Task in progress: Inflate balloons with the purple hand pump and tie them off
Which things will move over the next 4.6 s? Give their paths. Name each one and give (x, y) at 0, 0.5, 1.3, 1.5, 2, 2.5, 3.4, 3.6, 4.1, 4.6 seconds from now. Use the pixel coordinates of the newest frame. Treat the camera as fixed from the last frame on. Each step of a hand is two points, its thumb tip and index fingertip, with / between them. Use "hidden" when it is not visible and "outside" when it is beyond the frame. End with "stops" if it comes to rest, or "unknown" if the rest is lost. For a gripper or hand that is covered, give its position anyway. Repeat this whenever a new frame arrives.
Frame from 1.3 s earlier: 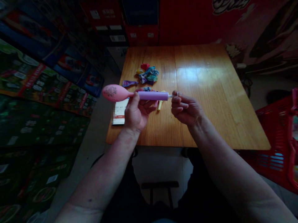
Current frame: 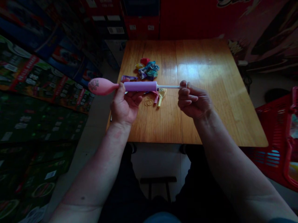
purple hand pump: (140, 87) (139, 85) (150, 91) (145, 87) (138, 86) (139, 87) (149, 91) (136, 85) (141, 87) (141, 87)
pink printed balloon: (101, 86) (96, 84) (112, 88) (103, 83) (94, 83) (99, 86) (110, 87) (95, 85) (100, 86) (101, 88)
right hand: (180, 84)/(178, 85) (180, 88)/(182, 85) (173, 88)/(173, 87) (181, 84)/(176, 84) (181, 84)/(172, 87) (182, 83)/(179, 84) (172, 87)/(166, 89) (183, 83)/(170, 89) (183, 82)/(179, 85) (186, 81)/(176, 83)

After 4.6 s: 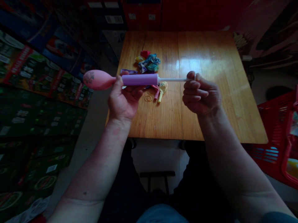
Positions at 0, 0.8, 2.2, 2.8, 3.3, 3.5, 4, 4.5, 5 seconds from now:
purple hand pump: (140, 80) (155, 83) (149, 82) (153, 85) (142, 78) (155, 85) stops
pink printed balloon: (97, 80) (111, 72) (103, 79) (111, 82) (96, 74) (114, 81) (110, 80) (111, 83) (107, 82)
left hand: (120, 72)/(130, 70) (136, 76)/(143, 73) (126, 74)/(135, 69) (135, 75)/(143, 73) (122, 71)/(129, 66) (135, 74)/(143, 72) (133, 75)/(139, 71) (129, 75)/(138, 72) (125, 75)/(135, 71)
right hand: (188, 74)/(178, 76) (179, 78)/(171, 81) (187, 76)/(174, 83) (179, 79)/(171, 83) (185, 77)/(187, 78) (180, 79)/(173, 82) (180, 79)/(171, 82) (179, 79)/(170, 85) (184, 77)/(175, 82)

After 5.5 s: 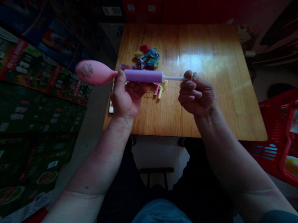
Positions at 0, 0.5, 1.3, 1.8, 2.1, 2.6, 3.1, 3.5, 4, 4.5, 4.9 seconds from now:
purple hand pump: (143, 76) (139, 74) (152, 82) (154, 83) (153, 81) (145, 80) (149, 82) (139, 75) (136, 74) (151, 84) (150, 84)
pink printed balloon: (94, 72) (89, 68) (112, 75) (113, 76) (110, 73) (101, 75) (106, 76) (92, 71) (89, 71) (111, 78) (112, 77)
left hand: (120, 71)/(130, 66) (117, 68)/(127, 64) (132, 73)/(142, 73) (134, 72)/(143, 71) (131, 70)/(140, 69) (121, 70)/(131, 67) (125, 71)/(133, 67) (119, 69)/(127, 64) (115, 69)/(125, 64) (130, 75)/(141, 73) (130, 75)/(142, 75)
right hand: (190, 74)/(182, 76) (191, 73)/(178, 75) (177, 76)/(172, 80) (180, 77)/(174, 80) (178, 75)/(171, 79) (181, 75)/(175, 80) (180, 75)/(175, 79) (188, 73)/(179, 77) (186, 75)/(182, 77) (176, 79)/(172, 82) (174, 80)/(168, 83)

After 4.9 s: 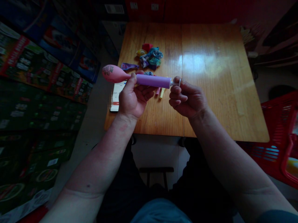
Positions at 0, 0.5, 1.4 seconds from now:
purple hand pump: (153, 81) (152, 83) (157, 156)
pink printed balloon: (114, 74) (115, 75) (103, 157)
left hand: (133, 72)/(144, 72) (132, 72)/(143, 73) (139, 158)/(142, 145)
right hand: (178, 78)/(172, 80) (176, 79)/(172, 82) (184, 155)/(181, 153)

